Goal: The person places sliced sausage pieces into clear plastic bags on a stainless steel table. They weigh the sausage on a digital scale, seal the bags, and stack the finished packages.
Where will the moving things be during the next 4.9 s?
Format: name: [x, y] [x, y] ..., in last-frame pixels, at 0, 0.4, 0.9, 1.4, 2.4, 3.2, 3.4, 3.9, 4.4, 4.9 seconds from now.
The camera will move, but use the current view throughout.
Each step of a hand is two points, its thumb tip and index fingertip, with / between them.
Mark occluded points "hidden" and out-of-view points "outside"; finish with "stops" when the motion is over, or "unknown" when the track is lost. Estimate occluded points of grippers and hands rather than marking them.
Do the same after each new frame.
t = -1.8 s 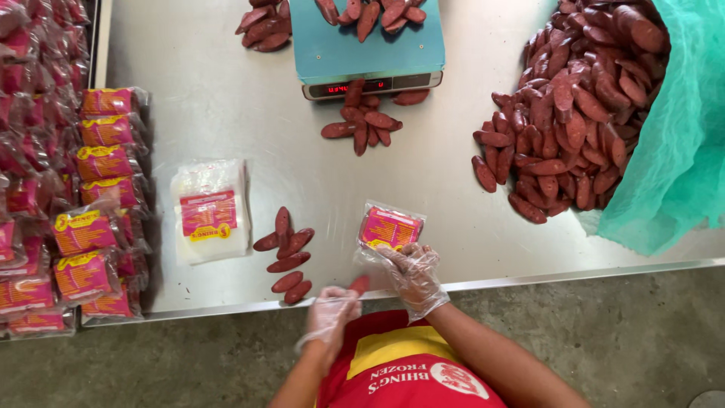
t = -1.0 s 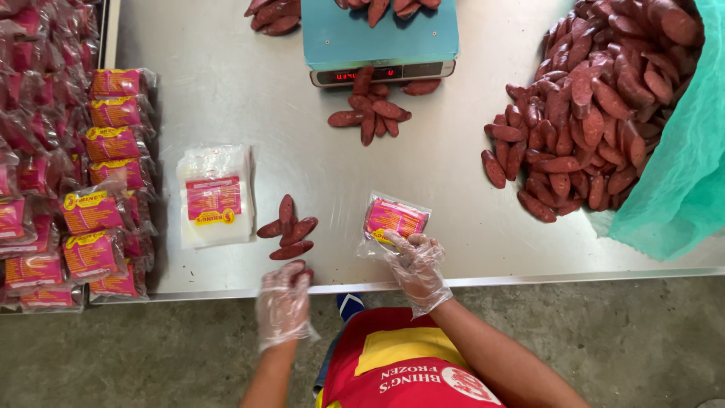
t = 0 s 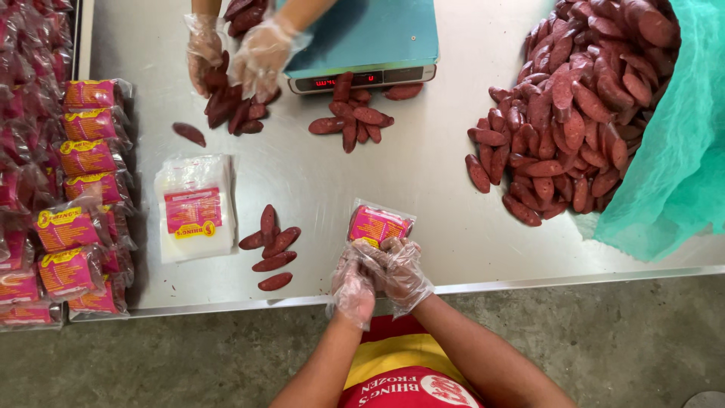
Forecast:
sausage slice: [275, 281] [281, 283] [361, 274] hidden hidden hidden hidden hidden hidden hidden
sausage slice: [274, 262] [274, 262] [274, 262] [274, 262] [274, 262] [274, 262] [274, 262] [274, 262] [317, 304] [331, 302]
left hand: [353, 253]/[355, 245] [285, 285]/[270, 279] [358, 277]/[354, 278] [383, 253]/[390, 254] [287, 250]/[286, 229] [373, 271]/[380, 267] [381, 267]/[385, 266] [364, 273]/[367, 270] [305, 291]/[322, 273] [333, 292]/[332, 282]
right hand: [368, 265]/[362, 245] [380, 260]/[365, 245] [381, 268]/[378, 247] [384, 271]/[376, 253] stops

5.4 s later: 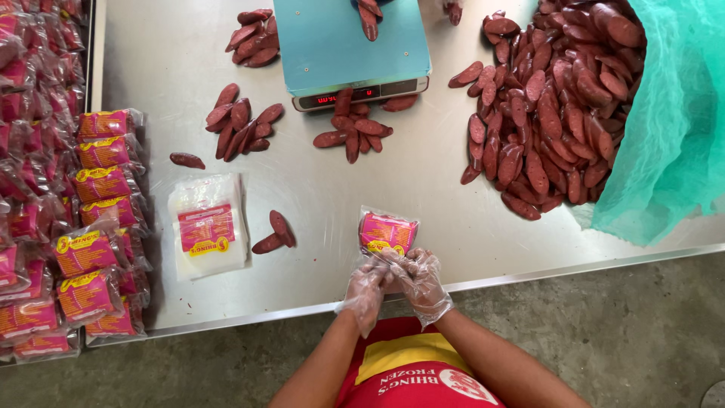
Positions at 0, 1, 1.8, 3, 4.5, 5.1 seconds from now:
sausage slice: [282, 228] [298, 225] hidden hidden hidden hidden
sausage slice: [268, 244] [268, 244] [268, 244] [374, 280] hidden hidden
left hand: [385, 265]/[385, 255] [299, 231]/[289, 229] [376, 249]/[381, 251] [380, 281]/[384, 266] [377, 299]/[376, 275] [386, 274]/[379, 273]
right hand: [393, 269]/[386, 254] [388, 268]/[389, 242] [387, 269]/[377, 254] [385, 288]/[380, 273] [378, 262]/[376, 228] [388, 255]/[380, 226]

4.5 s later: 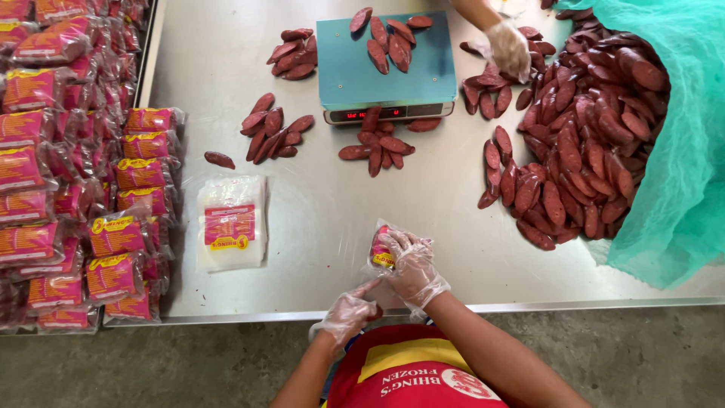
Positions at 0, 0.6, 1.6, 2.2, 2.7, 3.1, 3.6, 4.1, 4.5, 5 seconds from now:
left hand: [377, 306]/[379, 283] [388, 282]/[381, 282] [394, 277]/[394, 270] [387, 261]/[385, 264] [376, 257]/[381, 260] [385, 255]/[386, 254] [390, 258]/[387, 259] [390, 269]/[381, 268] [398, 288]/[382, 265] [364, 305]/[368, 314]
right hand: [381, 269]/[383, 236] [392, 263]/[387, 234] [386, 281]/[389, 239] [396, 266]/[396, 234] [399, 269]/[397, 234] [401, 270]/[399, 232] [401, 268]/[398, 231] [395, 272]/[386, 244] [404, 274]/[385, 247] [388, 277]/[388, 262]

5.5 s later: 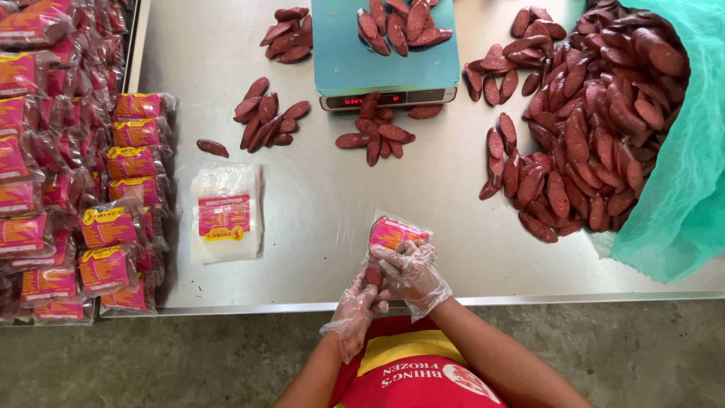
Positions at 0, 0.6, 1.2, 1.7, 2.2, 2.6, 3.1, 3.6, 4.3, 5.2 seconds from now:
clear plastic bag with pink label: [398, 237] [397, 238] [399, 237] [384, 250] [385, 254] [391, 255] [386, 268] [364, 271] [344, 287] [354, 271]
left hand: [375, 286]/[377, 270] [376, 262]/[370, 258] [374, 252]/[369, 251] [371, 278]/[378, 247] [367, 287]/[366, 253] [371, 275]/[379, 254] [389, 262]/[387, 263] [314, 308]/[297, 261] [321, 246]/[339, 259] [343, 261]/[348, 263]
right hand: [381, 291]/[380, 265] [384, 273]/[376, 257] [390, 273]/[379, 259] [407, 277]/[395, 257] [415, 286]/[412, 272] [416, 255]/[410, 252] [434, 223]/[437, 212] [376, 251]/[356, 259] [347, 272]/[352, 263] [365, 264]/[360, 257]

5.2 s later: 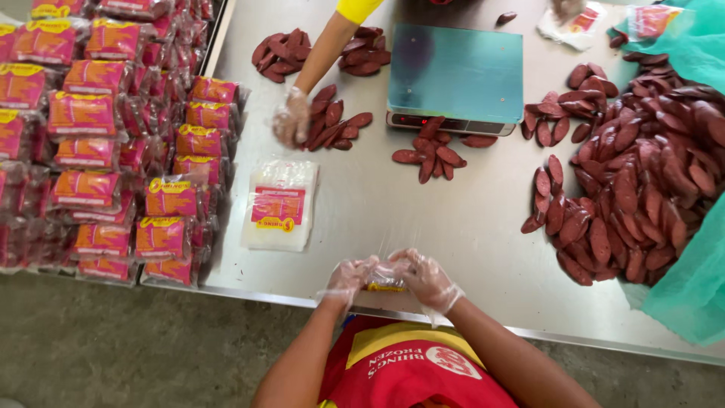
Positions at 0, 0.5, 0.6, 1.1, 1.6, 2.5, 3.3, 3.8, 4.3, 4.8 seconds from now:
clear plastic bag with pink label: [385, 278] [397, 273] [392, 267] [376, 268] [324, 233] hidden hidden hidden hidden hidden
bunch of sausage slices: [332, 121] [332, 121] [332, 121] [332, 121] [332, 121] [332, 121] [383, 162] [365, 208] [361, 242] [341, 235]
left hand: [374, 266]/[377, 270] [386, 284]/[393, 257] [383, 282]/[383, 258] [378, 277]/[373, 268] [323, 243]/[322, 225] [268, 144]/[272, 135] [395, 176]/[399, 150] [364, 162]/[353, 139] [359, 228]/[359, 220] [291, 220]/[291, 219]
right hand: [400, 271]/[395, 264] [406, 249]/[406, 231] [404, 241]/[401, 223] [383, 268]/[379, 251] [367, 235]/[363, 238] [370, 226]/[370, 226] [381, 230]/[381, 220] [405, 225]/[412, 223] [361, 224]/[358, 208] [356, 233]/[352, 225]

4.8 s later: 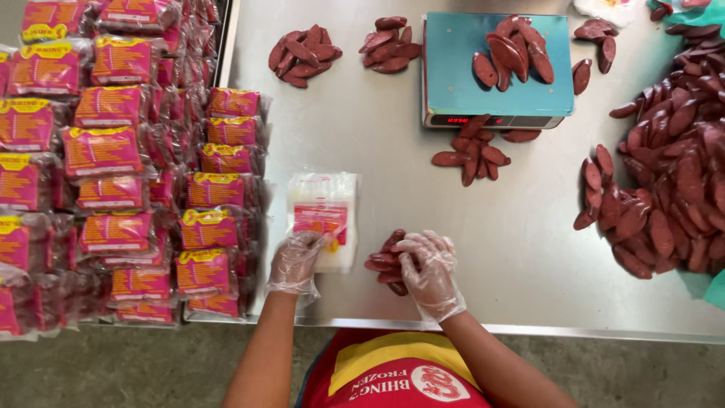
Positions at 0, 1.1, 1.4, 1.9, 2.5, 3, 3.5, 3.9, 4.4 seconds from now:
clear plastic bag with pink label: [322, 223] [357, 263] [410, 257] [453, 245] [496, 245] [486, 264] stops
bunch of sausage slices: [392, 263] [414, 267] stops
sausage slice: hidden hidden hidden hidden [415, 279] [409, 276] [429, 287] hidden hidden
left hand: [325, 242]/[323, 240] [352, 265]/[351, 260] [376, 253]/[379, 247] [441, 224]/[445, 228] [395, 270]/[399, 256] [416, 267]/[418, 272] [433, 301]/[428, 292] [434, 282]/[435, 270] [442, 263]/[443, 259]
right hand: [404, 256]/[399, 248] [370, 268]/[364, 248] [403, 275]/[397, 252] [445, 247]/[441, 242] [469, 260]/[462, 251] [453, 264]/[457, 259] [455, 277]/[458, 257] [448, 285]/[448, 264] [452, 280]/[453, 262]

